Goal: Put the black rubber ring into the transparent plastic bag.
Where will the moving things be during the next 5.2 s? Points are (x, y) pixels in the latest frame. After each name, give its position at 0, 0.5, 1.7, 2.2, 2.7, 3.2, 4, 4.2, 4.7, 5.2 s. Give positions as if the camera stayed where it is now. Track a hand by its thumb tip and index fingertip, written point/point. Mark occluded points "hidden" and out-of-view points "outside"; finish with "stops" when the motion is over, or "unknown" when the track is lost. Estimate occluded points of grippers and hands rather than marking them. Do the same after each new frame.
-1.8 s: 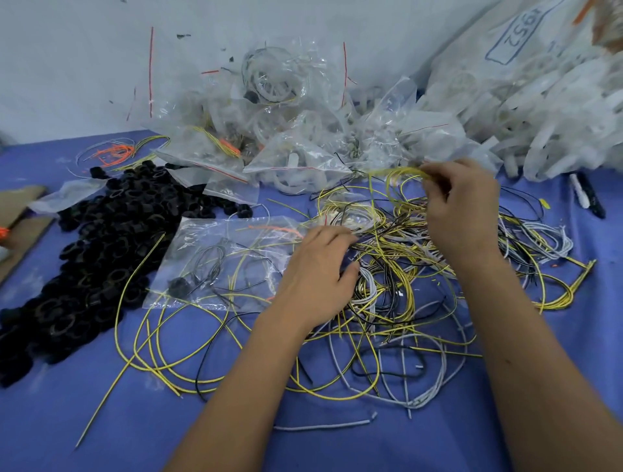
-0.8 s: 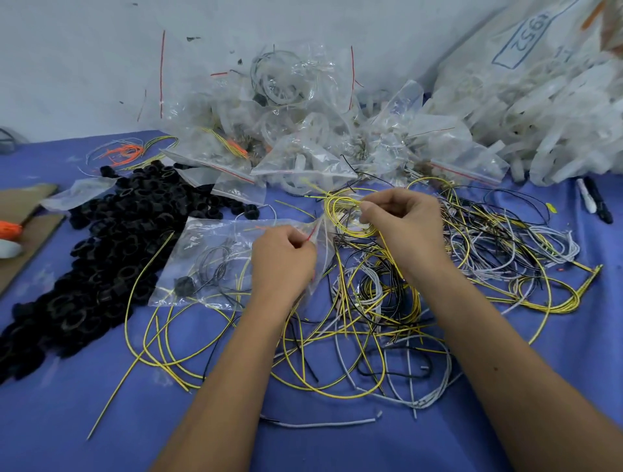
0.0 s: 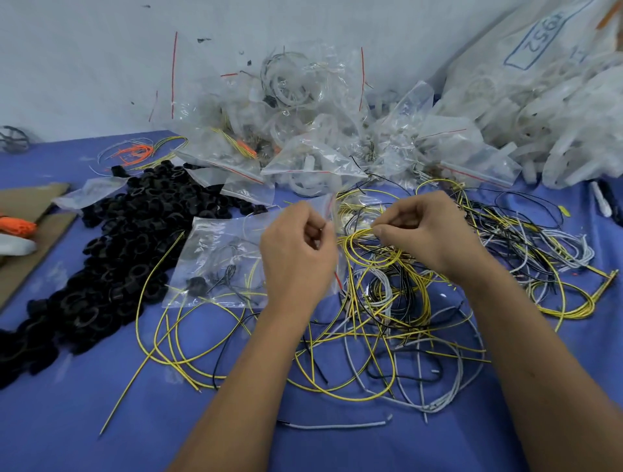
clear zip bag with red seal: (248, 261) (263, 259) (261, 256) (270, 258) (254, 259) (246, 260) stops
small yellow wire coil: (370, 247) hidden (263, 237) (222, 253) stops
small white wire coil: hidden hidden hidden hidden hidden (358, 215) (353, 236) (331, 230) (335, 207) (343, 196)
left hand: (326, 223)/(319, 233) (346, 227)/(336, 238) (325, 207)/(326, 217) (294, 224)/(281, 231) (361, 245)/(342, 244) (321, 230)/(318, 232) (330, 238)/(330, 241) (306, 225)/(306, 229) (304, 210)/(304, 214) (275, 207)/(291, 223)
right hand: (377, 231)/(376, 231) (345, 246)/(337, 238) (318, 207)/(300, 232) (368, 208)/(361, 210) (364, 240)/(372, 242) (372, 231)/(372, 229) (370, 221)/(377, 230) (372, 231)/(380, 235) (367, 195)/(355, 213) (359, 204)/(353, 210)

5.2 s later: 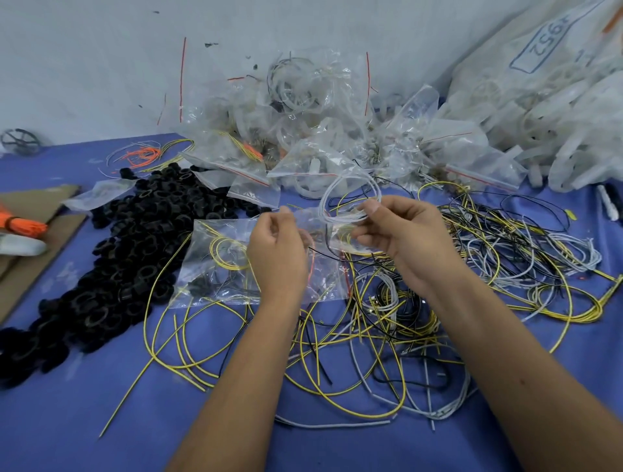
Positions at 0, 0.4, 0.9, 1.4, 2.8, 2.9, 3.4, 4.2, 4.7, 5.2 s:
clear zip bag with red seal: (248, 263) (224, 259) (233, 265) (238, 257) (293, 262) (293, 262) (293, 262) (293, 262) (293, 262) (297, 266)
small yellow wire coil: (230, 253) (205, 248) (217, 251) (226, 249) (279, 253) (279, 253) (279, 253) (279, 253) (279, 253) (285, 251)
small white wire coil: (349, 199) (336, 219) (358, 206) (330, 232) (295, 272) stops
white plastic wheel with stem: hidden hidden hidden hidden hidden hidden hidden (576, 134) (551, 149) (378, 203)
left hand: (282, 209)/(297, 226) (263, 225)/(248, 237) (308, 254)/(298, 251) (299, 220)/(298, 224) (418, 198)/(416, 206) (462, 200)/(461, 207) (557, 210)/(556, 215) (510, 209)/(510, 214) (476, 192)/(470, 187) (357, 221)/(354, 219)
right hand: (365, 206)/(359, 212) (352, 224)/(347, 225) (369, 209)/(370, 215) (347, 224)/(353, 223) (443, 196)/(430, 194) (486, 186)/(474, 186) (541, 193)/(539, 180) (541, 173)/(544, 154) (504, 151)/(509, 176) (402, 189)/(378, 192)

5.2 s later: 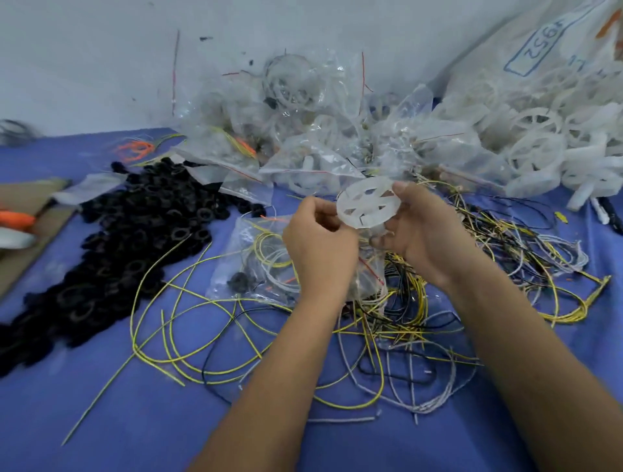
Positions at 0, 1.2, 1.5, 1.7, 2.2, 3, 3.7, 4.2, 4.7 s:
clear zip bag with red seal: (287, 265) (280, 254) (285, 241) (285, 253) (292, 257) (292, 257) (281, 257) (281, 243) (287, 247)
white plastic wheel with stem: (368, 202) (305, 221) (288, 226) (270, 255) (285, 254) (285, 254) (253, 262) (248, 250) (254, 249)
white plastic spoked wheel: hidden hidden hidden hidden hidden (556, 160) (362, 229) (264, 252) (282, 249)
thin white spoked wheel: hidden hidden hidden hidden (534, 154) (510, 178) (520, 201) stops
left hand: (346, 220)/(342, 219) (358, 197)/(353, 205) (368, 193)/(357, 205) (365, 189)/(354, 205) (437, 194)/(429, 207) (458, 199)/(461, 182) (348, 188)/(342, 198) (368, 171)/(369, 183) (364, 229)/(361, 240)
right hand: (391, 189)/(367, 192) (341, 229)/(326, 234) (334, 204)/(317, 206) (326, 260)/(311, 244) (485, 188)/(476, 182) (530, 158)/(536, 172) (370, 215)/(374, 220) (337, 268)/(325, 262) (401, 174)/(388, 170)

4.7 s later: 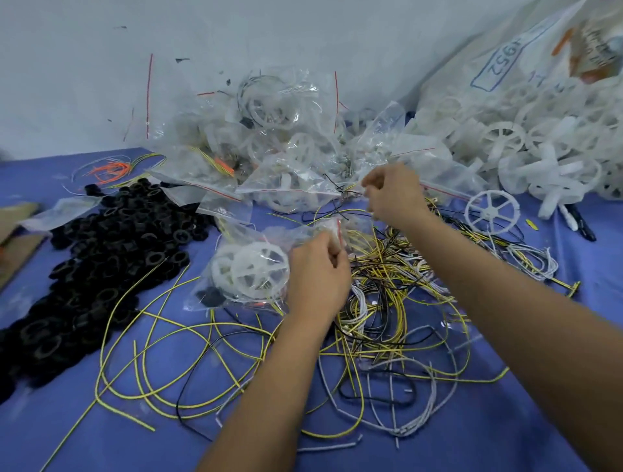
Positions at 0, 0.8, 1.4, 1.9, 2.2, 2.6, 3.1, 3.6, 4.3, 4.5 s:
clear zip bag with red seal: (268, 265) (256, 272) (250, 272) (244, 270) (247, 271) (248, 267) (246, 265) (261, 255) (269, 196) (283, 262)
white plastic wheel with stem: (234, 270) (221, 276) (218, 278) (213, 281) (212, 281) (221, 280) (220, 281) (235, 269) (275, 311) (286, 323)
white plastic spoked wheel: (260, 270) (244, 275) (235, 277) (223, 276) (219, 275) (224, 273) (221, 274) (236, 263) (293, 256) (311, 292)
small clear bag of metal parts: hidden (387, 184) (369, 208) (350, 224) (337, 235) (351, 205) (333, 241) (307, 214) (267, 174) (269, 239)
left hand: (341, 246)/(339, 257) (326, 240)/(327, 251) (316, 235)/(318, 246) (295, 226)/(299, 237) (306, 215)/(309, 225) (299, 203)/(300, 215) (292, 196)/(292, 215) (322, 204)/(319, 222) (194, 144)/(251, 150) (260, 205)/(290, 217)
right hand: (376, 190)/(364, 185) (397, 173)/(403, 170) (393, 191)/(377, 192) (338, 230)/(335, 218) (317, 257)/(316, 262) (322, 208)/(309, 219) (305, 263)/(281, 269) (311, 256)/(295, 254) (287, 163)/(277, 159) (284, 174)/(280, 163)

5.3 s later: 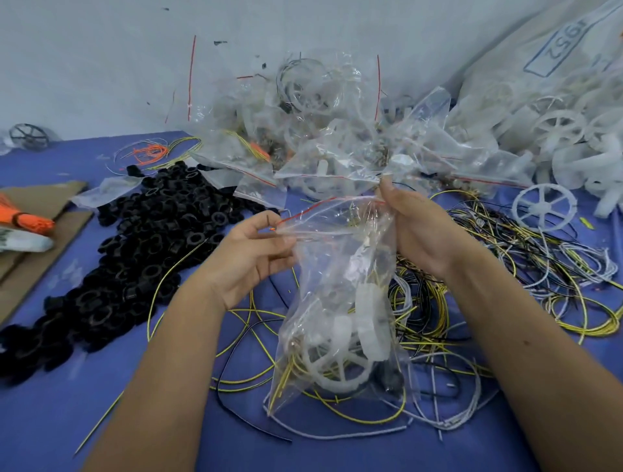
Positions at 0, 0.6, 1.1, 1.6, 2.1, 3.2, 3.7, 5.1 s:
white plastic wheel with stem: (337, 358) (336, 347) (336, 352) (337, 355) (338, 353) (337, 355) (337, 353) (337, 339)
white plastic spoked wheel: (373, 321) (366, 308) (366, 312) (367, 314) (372, 316) (371, 317) (373, 319) (369, 303)
small clear bag of metal parts: (349, 261) (329, 276) (329, 277) (327, 278) (335, 282) (331, 275) (339, 275) (332, 273)
left hand: (293, 243)/(282, 234) (267, 243)/(268, 212) (362, 199)/(352, 194) (344, 222)/(327, 213) (309, 252)/(314, 240) (296, 180)/(293, 194) (312, 252)/(308, 239) (360, 208)/(356, 205)
right hand: (377, 184)/(349, 208) (367, 210)/(377, 200) (357, 219)/(363, 202) (360, 225)/(363, 206) (388, 234)/(348, 222) (351, 242)/(371, 251) (353, 224)/(394, 233) (371, 199)/(367, 204)

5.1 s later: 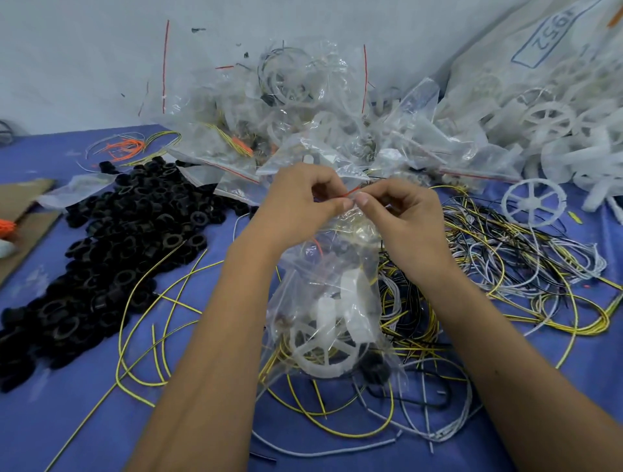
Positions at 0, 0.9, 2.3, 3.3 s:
clear zip bag with red seal: (326, 292) (327, 294) (325, 292) (321, 94)
white plastic wheel with stem: (325, 345) (324, 343) (325, 340) (290, 106)
white plastic spoked wheel: (358, 306) (356, 305) (359, 304) (318, 101)
left hand: (348, 205)/(343, 202) (327, 214)/(325, 215) (280, 215)/(278, 214) (196, 101)/(258, 133)
right hand: (359, 196)/(354, 201) (352, 204)/(350, 209) (359, 205)/(358, 211) (336, 83)/(337, 79)

